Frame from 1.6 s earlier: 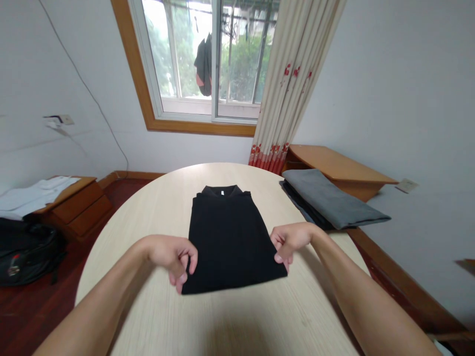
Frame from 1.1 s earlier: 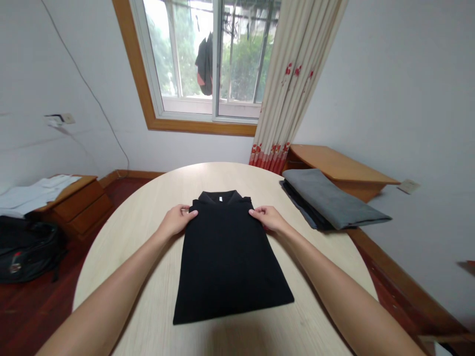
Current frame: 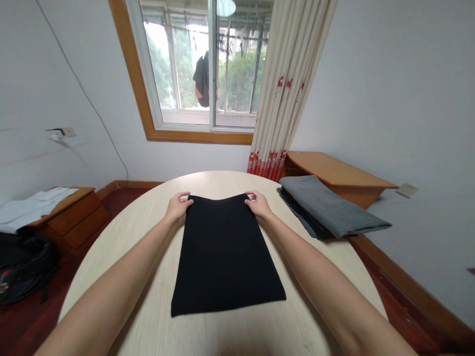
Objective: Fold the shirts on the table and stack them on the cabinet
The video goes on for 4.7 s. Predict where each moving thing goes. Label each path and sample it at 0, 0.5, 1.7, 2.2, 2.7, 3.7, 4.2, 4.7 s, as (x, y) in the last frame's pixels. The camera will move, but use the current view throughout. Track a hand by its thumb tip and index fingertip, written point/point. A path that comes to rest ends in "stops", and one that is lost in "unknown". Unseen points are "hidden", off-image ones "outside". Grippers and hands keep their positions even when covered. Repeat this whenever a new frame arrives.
black shirt: (224, 254) (221, 234) (221, 234) (224, 249) (223, 213) (223, 238) stops
left hand: (196, 200)/(191, 195) (229, 278)/(233, 250) (187, 226)/(192, 213) (186, 277)/(205, 265) (196, 209)/(195, 211) (193, 243)/(185, 232) (217, 234)/(212, 220) (199, 230)/(191, 221)
right hand: (244, 201)/(244, 195) (228, 261)/(224, 241) (258, 224)/(254, 213) (266, 270)/(255, 260) (255, 205)/(253, 208) (255, 231)/(252, 217) (224, 226)/(224, 214) (236, 232)/(243, 225)

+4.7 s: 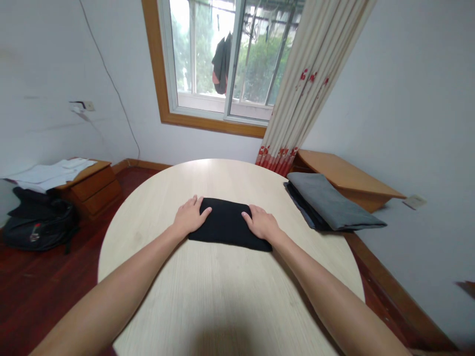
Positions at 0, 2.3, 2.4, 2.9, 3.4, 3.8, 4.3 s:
black shirt: (226, 222) hidden (338, 193) (332, 193) stops
left hand: (210, 208)/(203, 200) (215, 211)/(214, 218) (216, 213)/(215, 219) (222, 218)/(220, 220) (228, 225)/(228, 216) stops

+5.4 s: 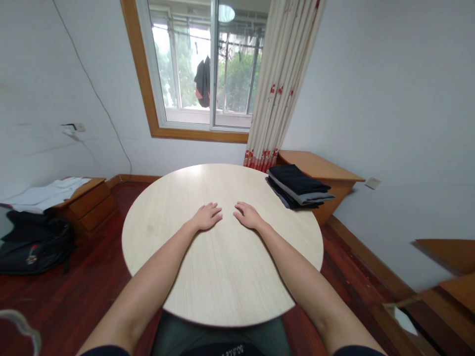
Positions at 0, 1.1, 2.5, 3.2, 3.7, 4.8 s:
black shirt: (298, 179) (297, 179) (242, 205) stops
left hand: (221, 215)/(221, 210) (222, 212)/(222, 215) (223, 216)/(224, 203) (222, 215)/(223, 203) (230, 221)/(230, 202) (227, 215)/(228, 213)
right hand: (234, 213)/(234, 206) (291, 197)/(292, 192) (260, 199)/(258, 197) (259, 206)/(254, 199) (243, 207)/(250, 193) (243, 211)/(243, 195)

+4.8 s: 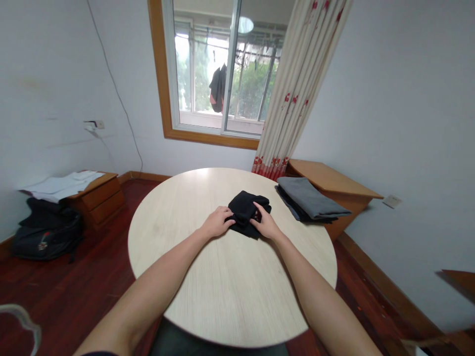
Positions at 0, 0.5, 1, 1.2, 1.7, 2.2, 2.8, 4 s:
black shirt: (246, 213) (227, 215) (240, 215) (234, 212) (234, 212) (240, 214) (237, 224) (240, 217)
left hand: (234, 221)/(235, 220) (201, 193)/(201, 193) (199, 189)/(196, 188) (213, 196)/(203, 184) (218, 221)/(217, 199) (213, 203)/(208, 193) (232, 224)/(233, 208) (216, 215)/(214, 206)
right hand: (251, 219)/(252, 202) (259, 208)/(260, 202) (294, 200)/(299, 202) (278, 203)/(280, 201) (252, 225)/(249, 221) unknown

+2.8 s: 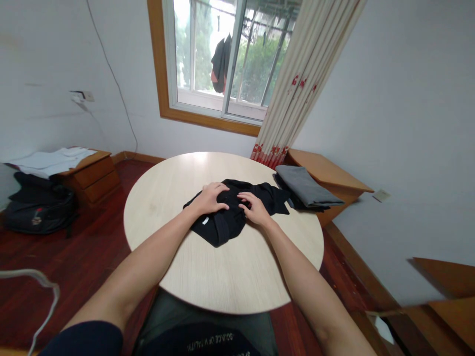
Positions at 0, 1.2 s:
left hand: (228, 207)/(229, 192) (212, 198)/(210, 190)
right hand: (241, 204)/(236, 197) (282, 184)/(281, 186)

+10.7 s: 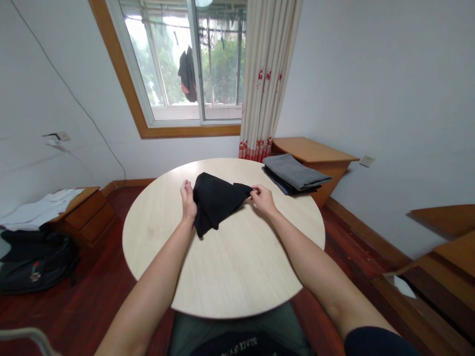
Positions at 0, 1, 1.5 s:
black shirt: (218, 201) (232, 212) (218, 201)
right hand: (251, 192)/(249, 191) (246, 208)/(240, 198) (254, 191)/(256, 185)

